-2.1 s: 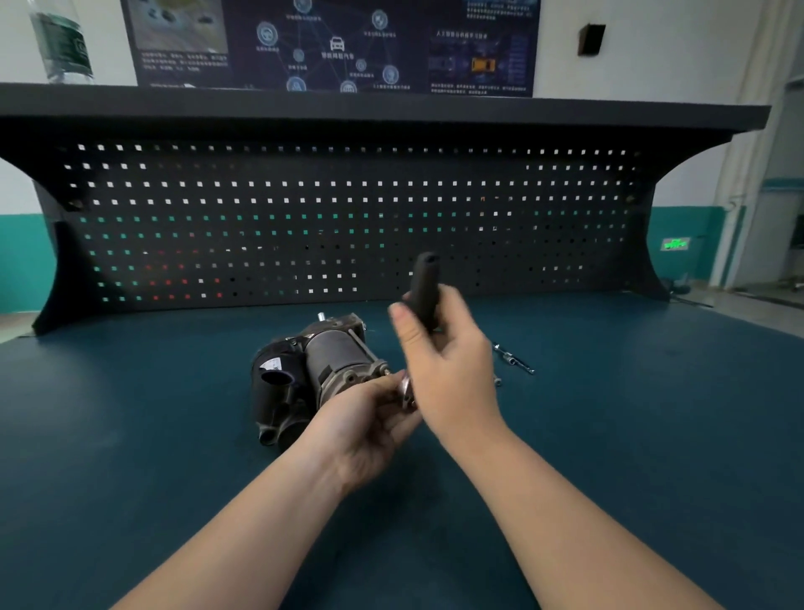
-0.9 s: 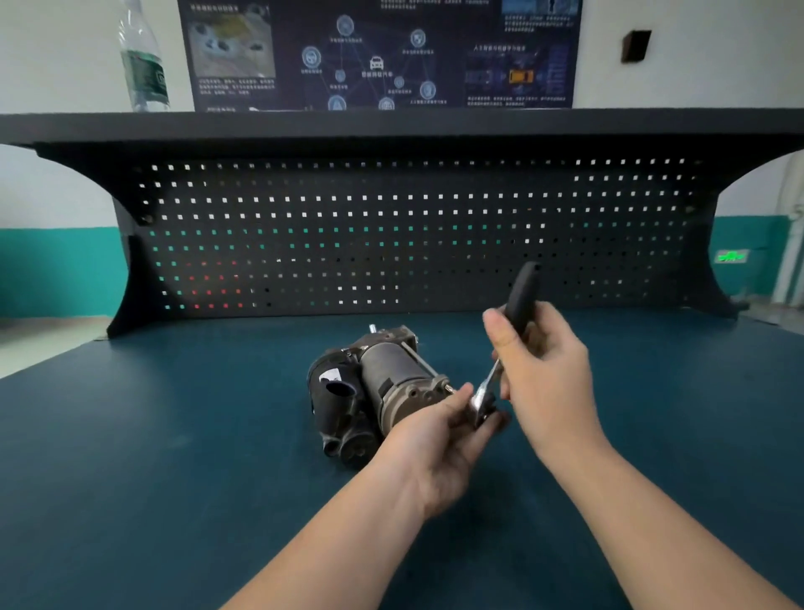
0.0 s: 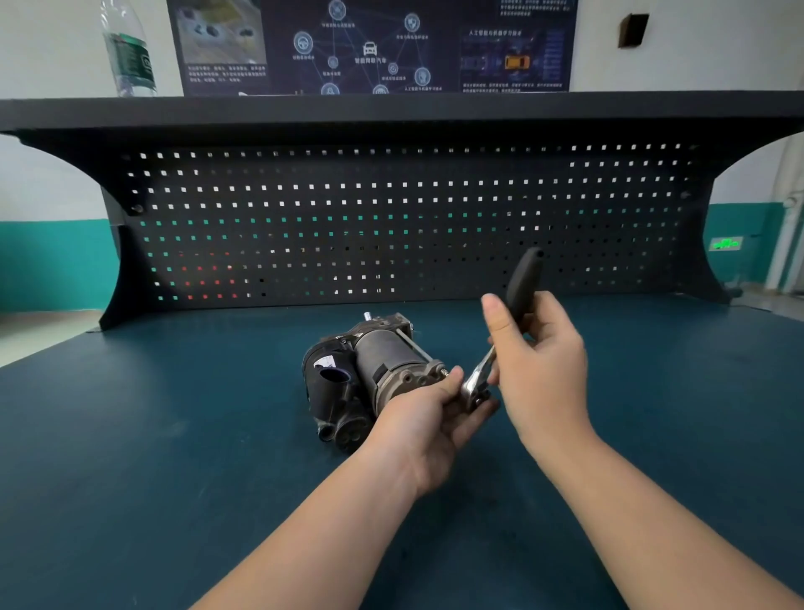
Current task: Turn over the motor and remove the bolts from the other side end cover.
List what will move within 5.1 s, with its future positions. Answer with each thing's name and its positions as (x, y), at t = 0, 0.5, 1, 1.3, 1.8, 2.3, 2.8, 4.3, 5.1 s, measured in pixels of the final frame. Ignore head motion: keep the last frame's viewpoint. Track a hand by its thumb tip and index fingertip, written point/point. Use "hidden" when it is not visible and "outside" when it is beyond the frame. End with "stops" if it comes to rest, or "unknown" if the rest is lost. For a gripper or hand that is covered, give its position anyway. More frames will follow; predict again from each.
ratchet wrench with black handle: (505, 330) (425, 348) (525, 353) (513, 313) (525, 369) (512, 320) (474, 317) (525, 333) (524, 378)
left hand: (471, 373)/(482, 385) (451, 374)/(471, 360) (474, 366)/(484, 381) (486, 357)/(495, 368) (482, 365)/(488, 373) (483, 369)/(487, 366) (484, 372)/(492, 364) (483, 369)/(494, 376) (485, 365)/(495, 375)
right hand: (489, 294)/(500, 325) (391, 352)/(405, 333) (534, 315)/(525, 336) (503, 273)/(510, 306) (534, 340)/(532, 348) (495, 285)/(509, 295) (446, 306)/(457, 287) (529, 295)/(528, 313) (538, 349)/(534, 363)

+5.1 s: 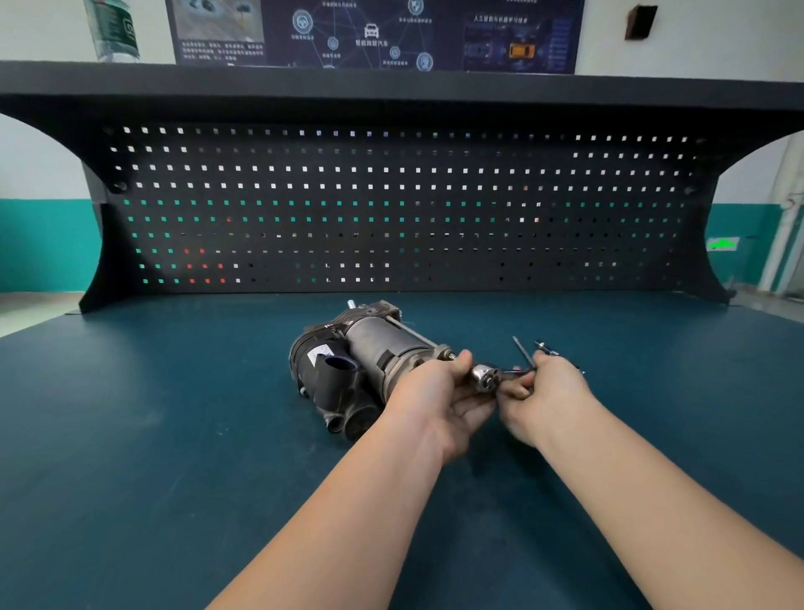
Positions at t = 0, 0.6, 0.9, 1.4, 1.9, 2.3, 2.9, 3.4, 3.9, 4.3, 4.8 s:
ratchet wrench with black handle: (520, 374) (518, 376) (494, 304) (529, 341) (524, 379) (458, 318) (457, 323) (527, 356) (526, 370) (461, 326) (532, 332)
left hand: (479, 360)/(490, 370) (476, 362)/(484, 367) (484, 361)/(497, 365) (482, 360)/(492, 371) (482, 360)/(489, 368) (467, 360)/(483, 359) (461, 357)/(481, 364) (481, 360)/(490, 373) (481, 367)/(490, 376) (470, 354)/(500, 360) (481, 356)/(494, 372)
right hand: (536, 344)/(531, 358) (532, 349)/(532, 359) (465, 286)/(479, 297) (544, 296)/(534, 310) (537, 351)/(531, 356) (426, 315)/(431, 292) (422, 325)/(423, 298) (542, 323)/(530, 332) (537, 341)/(531, 348) (429, 324)/(435, 299) (546, 290)/(534, 302)

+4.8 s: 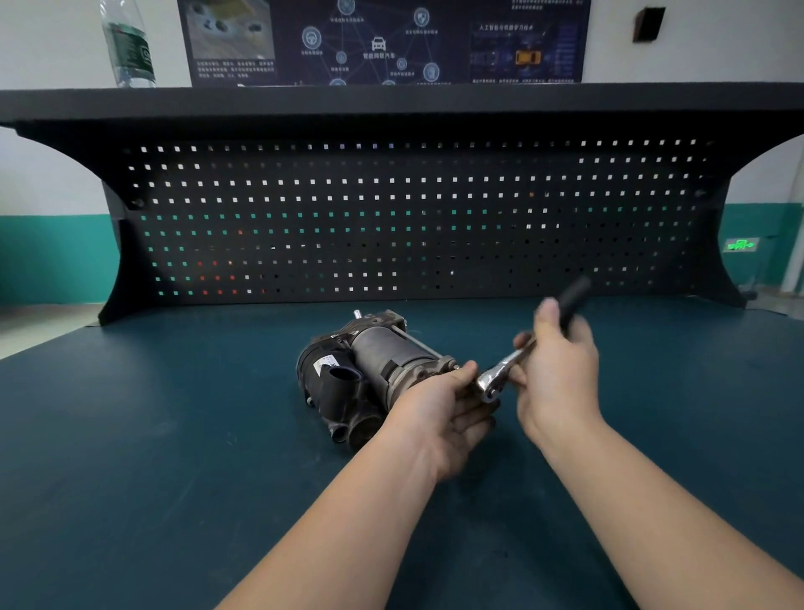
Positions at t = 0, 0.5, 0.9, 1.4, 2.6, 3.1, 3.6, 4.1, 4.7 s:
ratchet wrench with black handle: (534, 341) (528, 387) (467, 330) (460, 334) (505, 315) (531, 379) (530, 344) (491, 322) (495, 317)
left hand: (483, 366)/(496, 381) (484, 371)/(493, 378) (476, 362)/(494, 359) (476, 368)/(503, 379) (487, 362)/(503, 374) (486, 372)/(497, 381) stops
right hand: (547, 299)/(535, 312) (543, 356)/(536, 361) (436, 328)/(442, 303) (434, 335)/(434, 291) (487, 285)/(485, 273) (549, 349)/(538, 354) (547, 302)/(533, 313) (472, 306)/(469, 288) (476, 302)/(472, 282)

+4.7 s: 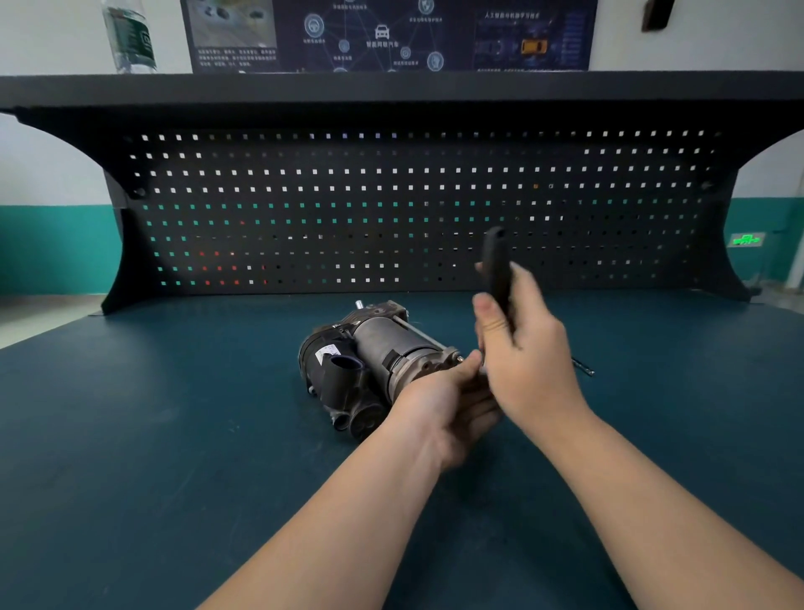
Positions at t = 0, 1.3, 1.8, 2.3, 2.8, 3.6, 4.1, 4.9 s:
ratchet wrench with black handle: (498, 306) (505, 309) (470, 317) (527, 314) (536, 361) (461, 322) (526, 313) (459, 326)
left hand: (488, 361)/(501, 374) (484, 360)/(488, 365) (485, 360)/(495, 358) (494, 358)/(497, 364) (487, 366)/(487, 367) (477, 355)/(495, 355) (488, 363)/(491, 365) (469, 362)/(493, 357)
right hand: (479, 290)/(475, 271) (490, 281)/(487, 265) (450, 307)/(451, 261) (532, 275)/(519, 282) (549, 336)/(540, 338) (436, 320)/(430, 274) (532, 275)/(518, 273) (433, 326)/(434, 282)

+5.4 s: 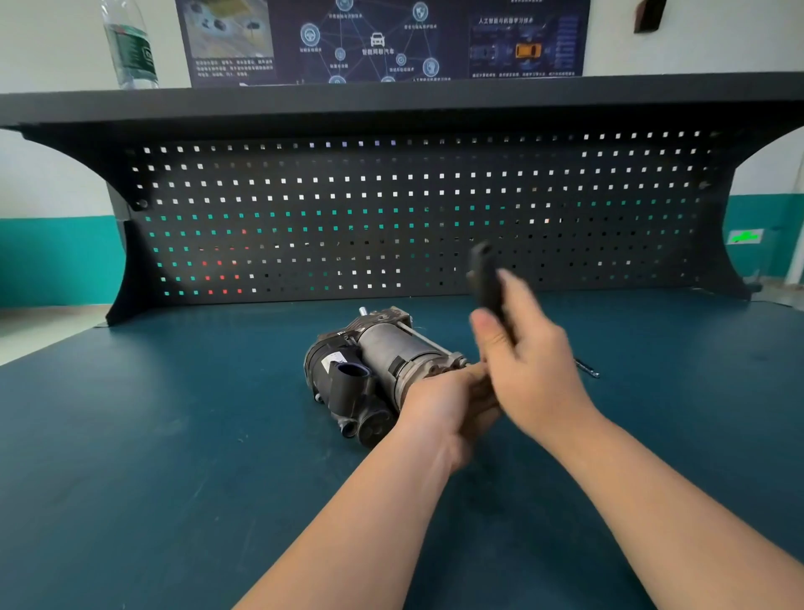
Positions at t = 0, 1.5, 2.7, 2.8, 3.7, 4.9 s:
ratchet wrench with black handle: (492, 312) (496, 316) (543, 360) (527, 317) (542, 351) (540, 361)
left hand: (492, 368)/(505, 366) (488, 373)/(504, 380) (491, 368)/(500, 382) (495, 366)/(504, 379) (495, 371)/(509, 383) (484, 365)/(497, 375)
right hand: (475, 303)/(471, 269) (481, 308)/(478, 266) (561, 333)/(541, 338) (529, 284)/(520, 280) (561, 323)/(549, 328) (559, 335)/(549, 339)

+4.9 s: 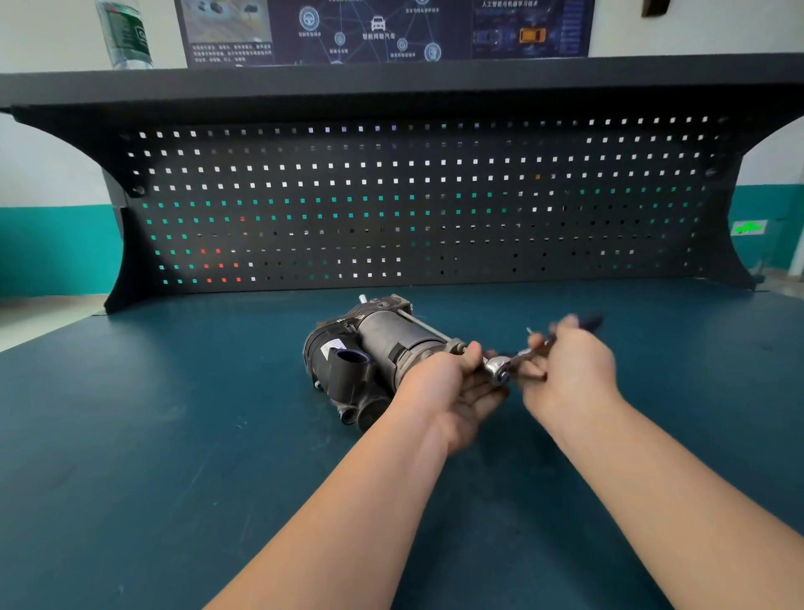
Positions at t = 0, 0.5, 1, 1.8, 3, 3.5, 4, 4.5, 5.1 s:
ratchet wrench with black handle: (543, 348) (532, 312) (514, 296) (541, 335) (540, 344) (534, 312) (475, 311) (534, 321) (537, 314)
left hand: (486, 352)/(499, 363) (489, 358)/(500, 363) (488, 355)/(482, 361) (484, 350)/(478, 353) (496, 351)/(488, 353) (487, 349)/(489, 357) (489, 358)/(495, 348) (483, 345)/(487, 354) (479, 342)/(489, 351)
right hand: (562, 322)/(551, 326) (538, 275)/(529, 278) (502, 278)/(497, 257) (563, 302)/(550, 307) (561, 311)/(547, 315) (544, 274)/(537, 276) (454, 313)/(448, 261) (548, 279)/(538, 282) (547, 269)/(535, 284)

